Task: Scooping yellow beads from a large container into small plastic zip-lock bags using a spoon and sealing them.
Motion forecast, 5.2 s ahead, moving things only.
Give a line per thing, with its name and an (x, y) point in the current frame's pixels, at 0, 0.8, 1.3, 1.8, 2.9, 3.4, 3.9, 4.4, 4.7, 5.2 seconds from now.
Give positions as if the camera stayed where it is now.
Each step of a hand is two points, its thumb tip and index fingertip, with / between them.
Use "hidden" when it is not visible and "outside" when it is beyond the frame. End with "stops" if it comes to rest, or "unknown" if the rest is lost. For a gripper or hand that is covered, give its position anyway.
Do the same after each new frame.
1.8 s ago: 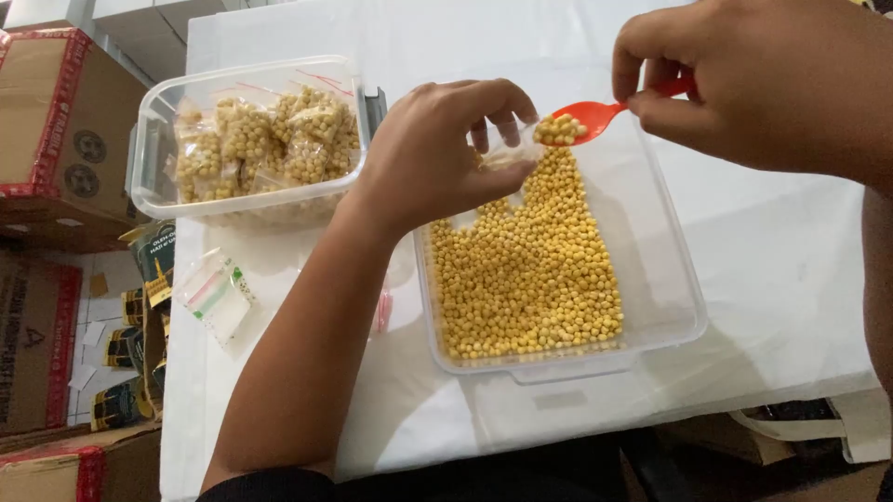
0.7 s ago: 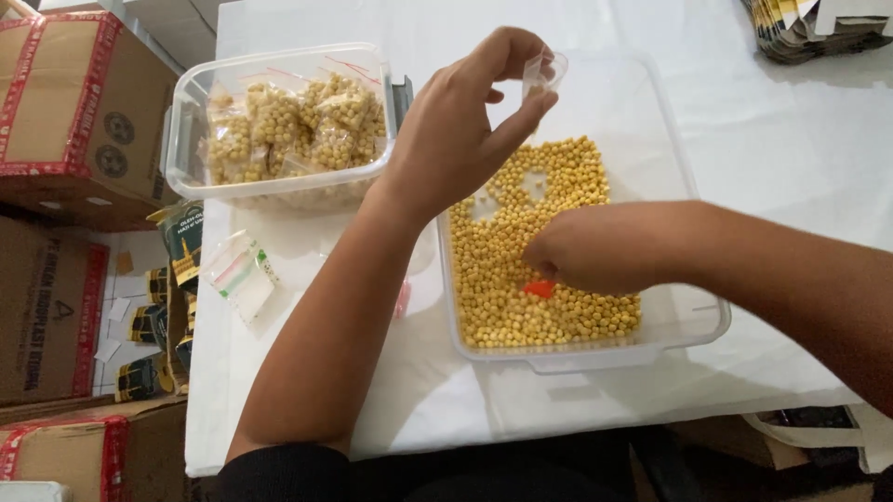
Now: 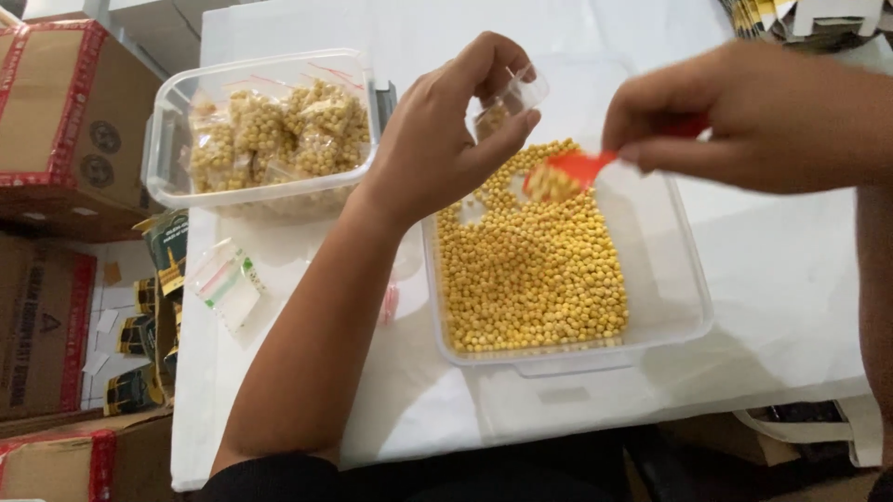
orange plastic spoon: (603, 160) (622, 102) (602, 92) (554, 224) (532, 258) stops
small clear zip-lock bag: (508, 106) (513, 139) (512, 138) (523, 105) (523, 113) (523, 115) (516, 86) (303, 25) (221, 150) hidden
left hand: (528, 116)/(517, 84) (538, 157)/(536, 113) (531, 153)/(533, 112) (535, 118)/(512, 100) (516, 74)/(503, 93) (514, 76)/(502, 89) (535, 94)/(513, 57) outside (199, 113)/(171, 78) (331, 312)/(332, 317)
right hand: (630, 160)/(619, 168) (648, 91)/(653, 110) (635, 64)/(696, 105) (584, 217)/(598, 231) (542, 75)/(551, 82) (545, 80)/(551, 88) (553, 50)/(558, 63) (521, 92)/(542, 133) (515, 99)/(538, 132) (516, 111)/(543, 134)

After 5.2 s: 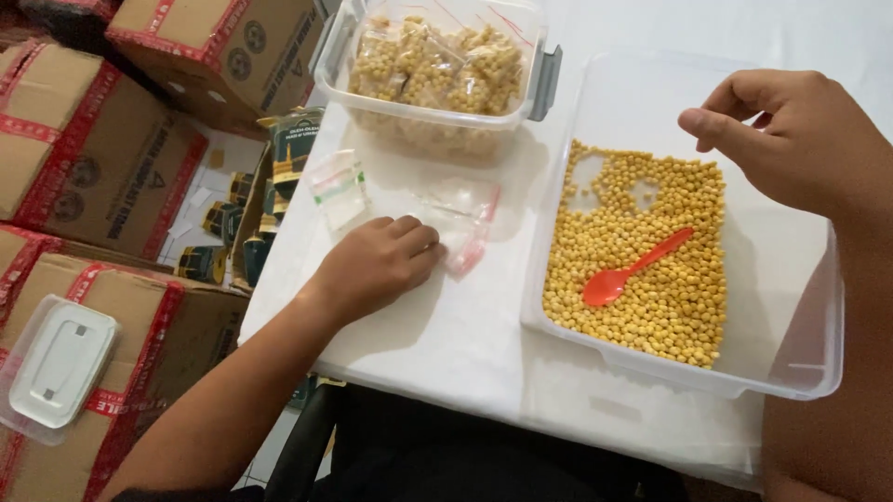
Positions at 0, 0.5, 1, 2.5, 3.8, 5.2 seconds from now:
small clear zip-lock bag: (449, 240) (429, 243) (733, 120) (724, 118) (730, 105) (702, 113)
left hand: (425, 250)/(425, 254) (429, 241)/(434, 240) (717, 92)/(712, 112) (737, 93)/(697, 121) (757, 129)/(784, 61) (727, 138)/(738, 95)
right hand: (687, 116)/(704, 149) (687, 120)/(702, 144) (704, 165)/(730, 150) (718, 110)/(711, 140) (749, 97)/(751, 133) (759, 98)/(722, 155)

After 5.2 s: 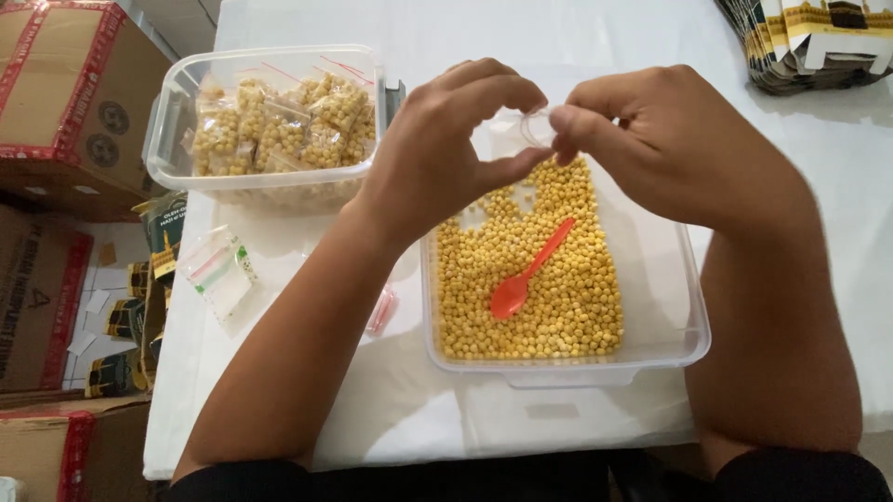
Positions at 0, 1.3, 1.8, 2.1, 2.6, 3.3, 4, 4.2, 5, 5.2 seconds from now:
orange plastic spoon: (530, 271) (524, 271) (625, 192) (639, 147) (628, 140) (530, 306) (595, 231) (644, 168) (634, 151) (629, 148)
small clear zip-lock bag: (519, 131) (519, 141) (518, 173) (521, 174) (522, 178) (526, 124) (518, 174) (521, 176) stops
left hand: (548, 149)/(540, 111) (548, 169)/(536, 124) (548, 197)/(539, 153) (543, 192)/(540, 159) (546, 196)/(544, 162) (544, 126)/(536, 87) (543, 190)/(543, 160) (539, 194)/(539, 163) (540, 198)/(540, 168) (542, 202)/(543, 167)
right hand: (558, 110)/(553, 162) (545, 257)/(581, 266) (652, 186)/(656, 194) (673, 132)/(672, 141) (670, 119)/(675, 142) (552, 288)/(553, 299) (609, 228)/(611, 241) (668, 161)/(659, 160) (659, 143)/(661, 147) (651, 138)/(658, 142)

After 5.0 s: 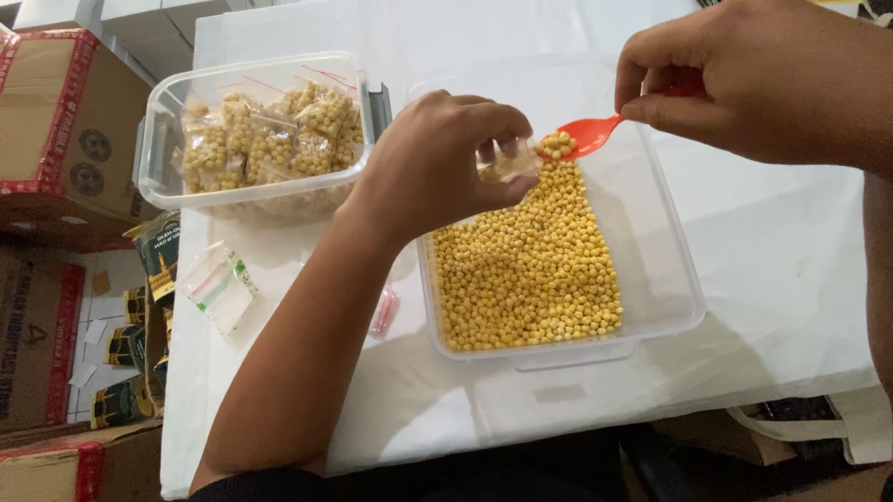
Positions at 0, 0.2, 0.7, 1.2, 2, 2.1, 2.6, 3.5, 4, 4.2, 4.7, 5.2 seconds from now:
orange plastic spoon: (614, 121) (609, 119) (639, 106) (523, 305) (632, 126) (626, 125) (608, 148) (624, 175) (649, 139) (643, 133) (640, 112) (623, 115)
small clear zip-lock bag: (508, 163) (507, 164) (515, 148) (510, 126) (513, 166) (512, 165) (534, 223) (547, 228) (537, 135) (528, 128) (512, 155) (509, 154)
left hand: (528, 177)/(526, 148) (530, 181)/(528, 147) (538, 147)/(536, 128) (530, 118)/(521, 92) (533, 174)/(523, 157) (529, 177)/(525, 156) (511, 161)/(497, 170) (537, 237)/(536, 212) (550, 156)/(541, 142) (538, 155)/(531, 142) (545, 183)/(532, 137) (539, 179)/(526, 131)
right hand: (638, 113)/(640, 118) (630, 109)/(637, 113) (658, 94)/(683, 105) (532, 286)/(559, 307) (658, 117)/(648, 118) (648, 119)/(646, 119) (632, 139)/(631, 145) (638, 174)/(637, 181) (664, 135)/(667, 141) (658, 126)/(660, 136) (658, 104)/(663, 106) (646, 104)/(645, 112)

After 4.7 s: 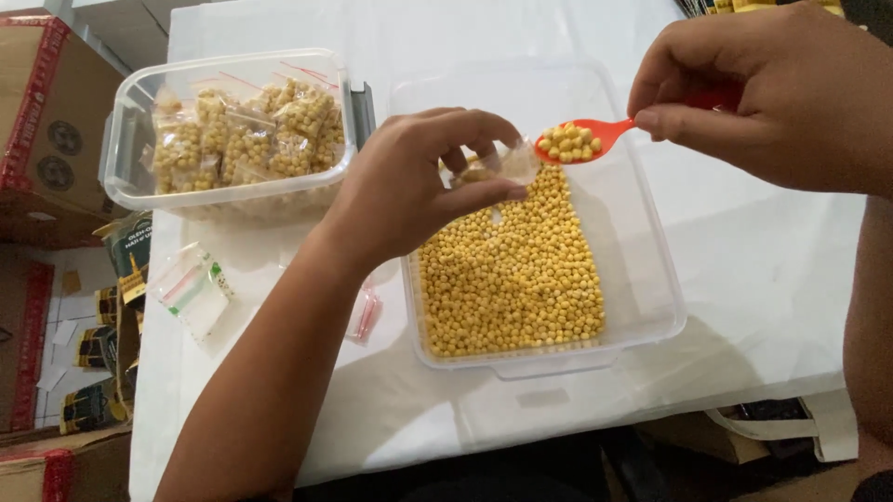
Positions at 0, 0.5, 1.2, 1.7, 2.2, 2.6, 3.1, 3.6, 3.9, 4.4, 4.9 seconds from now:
orange plastic spoon: (624, 127) (610, 129) (615, 129) (617, 125) (578, 181) (619, 123) (624, 118) (522, 256) stops
small clear zip-lock bag: (495, 167) (492, 166) (493, 166) (488, 158) (488, 165) (495, 163) (496, 157) (497, 155) (511, 165) (502, 164) (498, 142)
left hand: (528, 197)/(516, 149) (523, 192)/(509, 143) (527, 190)/(506, 144) (513, 182)/(491, 139) (498, 165)/(499, 145) (522, 183)/(504, 149) (518, 178)/(489, 140) (529, 188)/(470, 165) (493, 137)/(483, 140) (495, 136)/(485, 141) (475, 116)/(468, 128)
right hand: (642, 118)/(647, 121) (630, 118)/(629, 126) (634, 120)/(636, 125) (632, 115)/(634, 117) (589, 182)/(587, 187) (634, 114)/(630, 119) (637, 113)/(668, 123) (508, 156)/(521, 156) (524, 135)/(530, 144) (506, 142)/(513, 145) (522, 115)/(534, 124)

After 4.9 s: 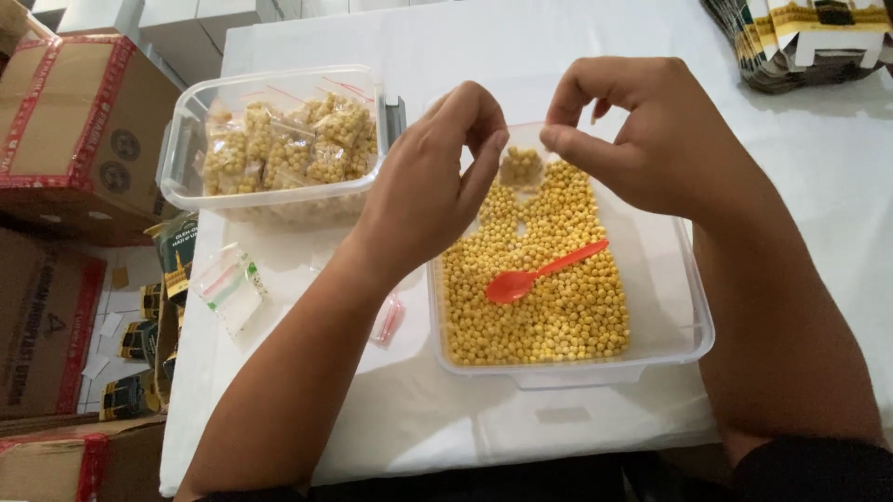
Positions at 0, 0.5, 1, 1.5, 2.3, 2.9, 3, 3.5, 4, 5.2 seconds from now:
small clear zip-lock bag: (522, 158) (510, 122) (327, 120) hidden hidden hidden hidden hidden hidden hidden
small clear zip-lock bag: hidden hidden (356, 311) (356, 311) (348, 326) (523, 113) (522, 120) (534, 146) (533, 154) (541, 123)
left hand: (500, 133)/(492, 144) (518, 144)/(504, 128) (308, 114)/(303, 75) (292, 135)/(318, 146) (335, 320)/(332, 322) (496, 113)/(514, 116) (501, 118)/(515, 122) (529, 150)/(496, 167) (539, 134)/(502, 165) (550, 159)/(553, 78)
right hand: (546, 132)/(558, 141) (550, 72)/(563, 96) (532, 91)/(538, 139) (530, 104)/(534, 148) (532, 105)/(533, 150) (526, 121)/(553, 134) (527, 127)/(544, 143) (547, 152)/(552, 175) (532, 153)/(534, 174) (557, 122)/(569, 143)

